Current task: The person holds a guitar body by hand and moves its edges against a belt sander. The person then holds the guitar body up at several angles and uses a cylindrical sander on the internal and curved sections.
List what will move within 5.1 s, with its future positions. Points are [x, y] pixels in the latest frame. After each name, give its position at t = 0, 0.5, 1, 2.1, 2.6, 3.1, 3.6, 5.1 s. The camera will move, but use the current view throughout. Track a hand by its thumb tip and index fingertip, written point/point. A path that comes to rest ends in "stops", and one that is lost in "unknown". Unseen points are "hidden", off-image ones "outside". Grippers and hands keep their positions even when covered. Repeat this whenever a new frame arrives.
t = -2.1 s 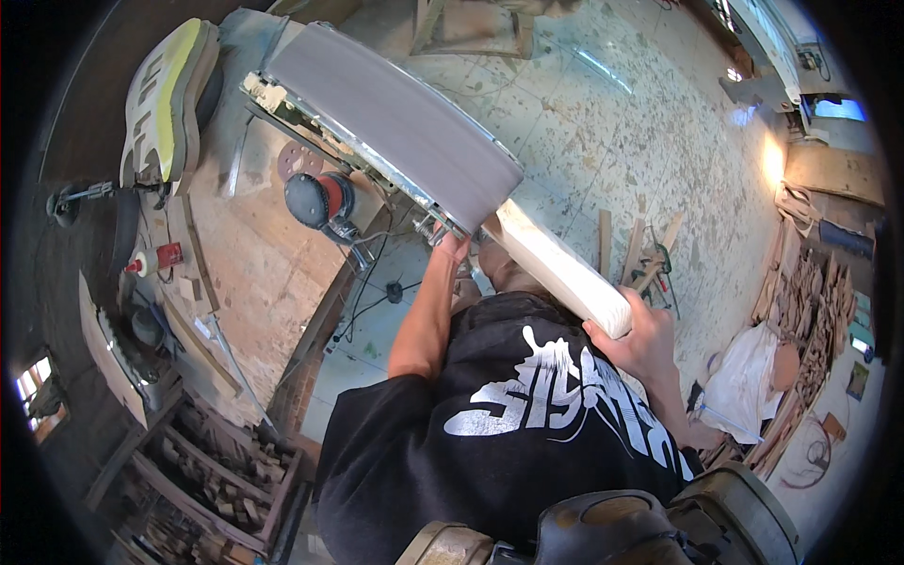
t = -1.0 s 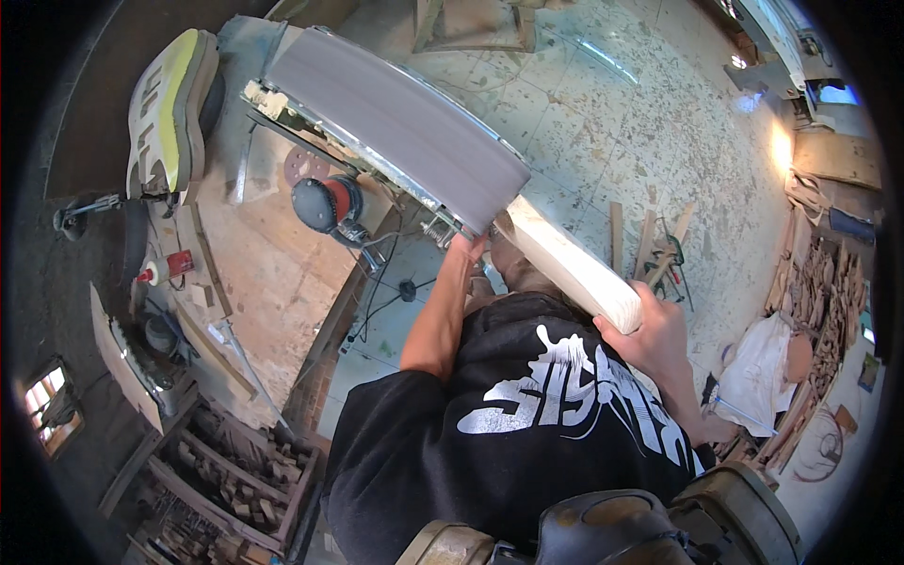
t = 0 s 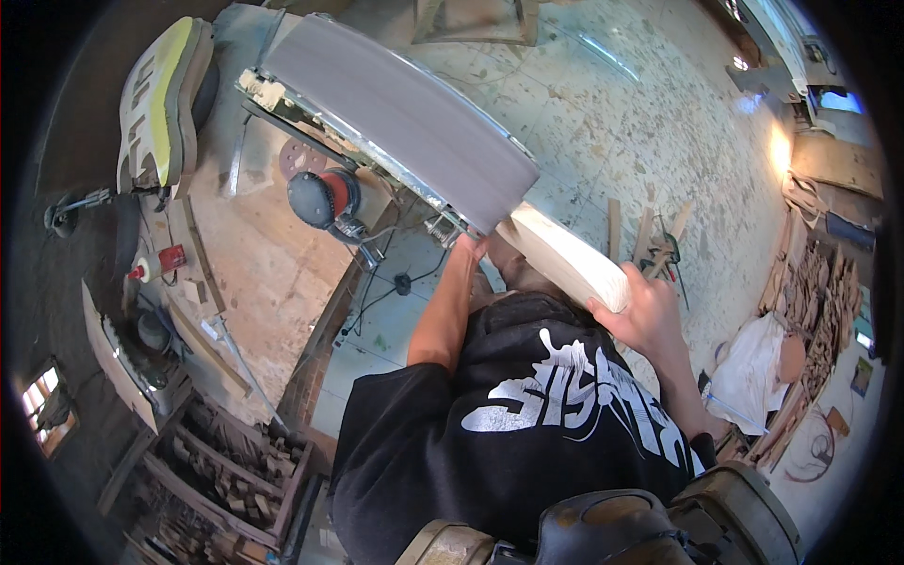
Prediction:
unfinished wooden guitar body: [559, 257] [549, 252] [536, 247] [541, 271] [610, 299] [643, 289] [678, 273] [676, 282]
left hand: [487, 216]/[486, 205] [490, 228]/[490, 221] [493, 222]/[503, 220] [490, 241]/[486, 239] [523, 218]/[540, 211] [635, 236]/[621, 219] [724, 285]/[721, 241] [707, 223]/[687, 200]
right hand: [598, 304]/[620, 274] [583, 288]/[607, 265] [566, 276]/[586, 255] [580, 322]/[602, 300] [649, 376]/[666, 352] [653, 367]/[670, 346] [643, 326]/[666, 314] [708, 304]/[701, 282]

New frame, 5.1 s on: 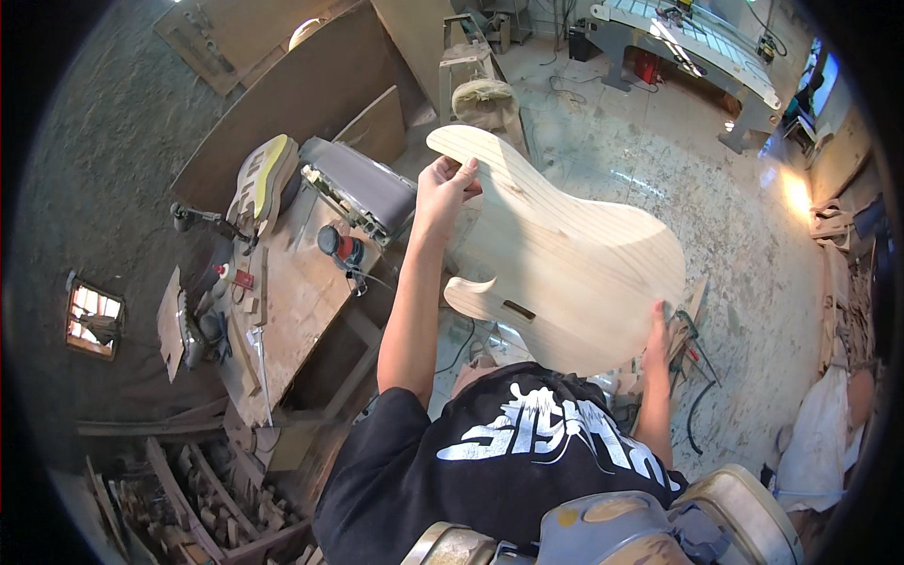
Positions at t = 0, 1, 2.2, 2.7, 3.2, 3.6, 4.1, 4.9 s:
unfinished wooden guitar body: [562, 257] [549, 274] [503, 263] [425, 300] [389, 330] [374, 336] [360, 343] [375, 356]
left hand: [473, 159]/[473, 161] [439, 186]/[440, 187] [351, 214]/[353, 209] [283, 270]/[285, 261] [258, 308]/[261, 298] [257, 328]/[260, 315] [250, 343]/[253, 330] [252, 327]/[250, 317]
right hand: [659, 302]/[659, 296] [658, 277]/[648, 280] [626, 217]/[604, 230] [551, 222]/[540, 235] [505, 255]/[503, 266] [489, 278]/[486, 283] [477, 285]/[474, 291] [463, 271]/[466, 288]

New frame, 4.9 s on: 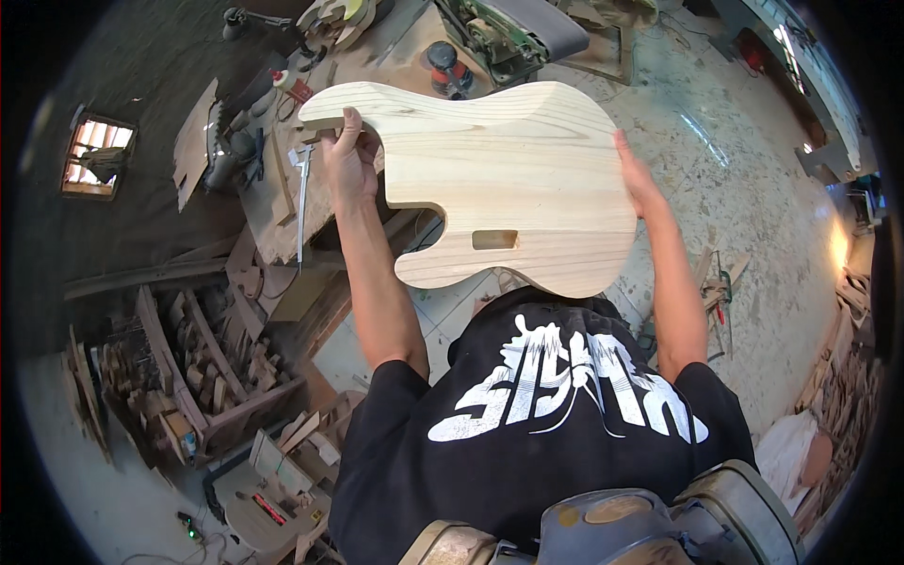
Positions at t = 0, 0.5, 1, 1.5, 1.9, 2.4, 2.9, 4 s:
unfinished wooden guitar body: [501, 184] [489, 207] [494, 215] [501, 209] [511, 198] [518, 200] [522, 209] [543, 219]
left hand: [352, 110]/[344, 102] [338, 140]/[359, 128] [367, 169]/[387, 174] [376, 161]/[379, 183] [379, 144]/[378, 146] [391, 134]/[376, 129] [357, 122]/[371, 137] [455, 149]/[363, 109]
right hand: [619, 131]/[597, 151] [589, 155]/[576, 177] [583, 194]/[577, 203] [584, 207]/[576, 216] [584, 222]/[566, 227] [580, 244]/[564, 231] [605, 287]/[605, 268] [625, 312]/[629, 295]

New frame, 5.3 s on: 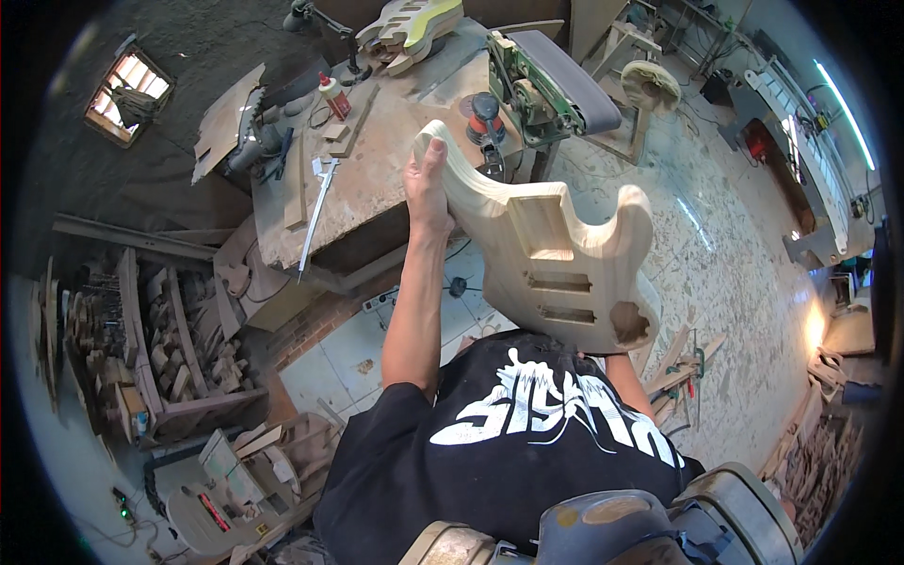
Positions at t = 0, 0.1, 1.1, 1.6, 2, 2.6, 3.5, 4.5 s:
unfinished wooden guitar body: [557, 266] [556, 258] [504, 249] [499, 269] [532, 291] [587, 277] [419, 370] [344, 380]
left hand: [436, 142]/[448, 138] [435, 139]/[443, 136] [372, 196]/[388, 182] [388, 245]/[413, 227] [440, 259]/[466, 253] [545, 216]/[546, 222] [330, 395]/[360, 374] [289, 424]/[294, 406]
right hand: [612, 287]/[589, 281] [616, 280]/[591, 274] [597, 269]/[565, 272] [583, 279]/[575, 273] [603, 309]/[601, 303] [626, 330]/[619, 333] [534, 341]/[532, 324] [423, 330]/[416, 311]

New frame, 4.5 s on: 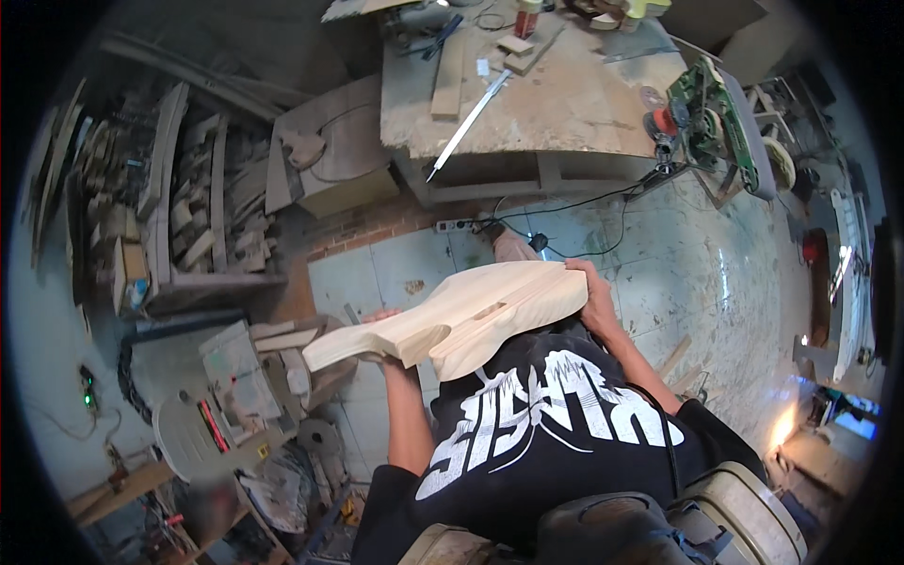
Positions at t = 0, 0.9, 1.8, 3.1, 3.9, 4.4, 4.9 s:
unfinished wooden guitar body: [473, 314] [542, 177] [587, 130] [593, 115] stops
metal vernier caliper: [470, 120] [470, 120] [481, 104] [451, 66] [452, 72] [461, 62] [462, 54]
long flat wooden plank: [449, 73] [449, 73] [449, 73] [449, 73] [447, 78] [456, 49] [452, 47]
left hand: [354, 341]/[371, 321] [448, 122]/[462, 120] [489, 130]/[466, 130] [420, 94]/[420, 106] [449, 133]/[420, 127] [449, 105]/[427, 100] [431, 103]/[415, 101]
right hand: [568, 287]/[571, 266] [608, 233]/[611, 230] [618, 193]/[612, 204] [612, 254]/[608, 267] [628, 255]/[629, 266] [631, 255]/[631, 266] [629, 208]/[619, 217]

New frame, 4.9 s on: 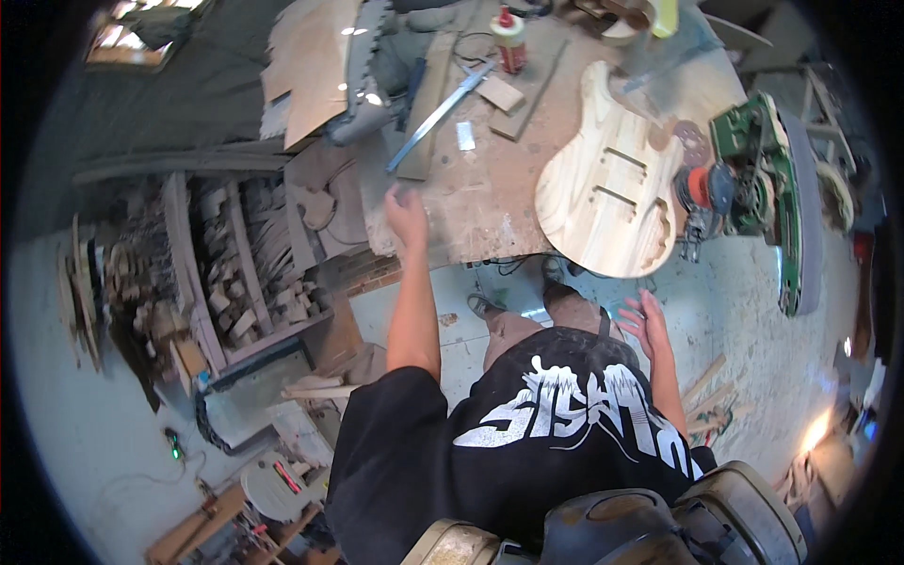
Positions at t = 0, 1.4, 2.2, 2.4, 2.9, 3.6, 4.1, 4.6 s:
cylindrical spindle sander with wooden box base: hidden [178, 402] [181, 371] [182, 381] [181, 396] [192, 343] [179, 357] [190, 355]
left hand: [414, 192]/[399, 187] [304, 455]/[301, 430] [298, 449]/[301, 436] [297, 451]/[299, 438] [275, 420]/[276, 417] [260, 351]/[253, 344] [242, 364]/[234, 360] [243, 389]/[243, 386]
right hand: [644, 295]/[636, 294] [267, 376]/[264, 354] [180, 373]/[174, 360] [182, 380]/[177, 374] [183, 378]/[177, 374] [181, 348]/[175, 345] [171, 343]/[165, 335] [186, 343]/[180, 339]

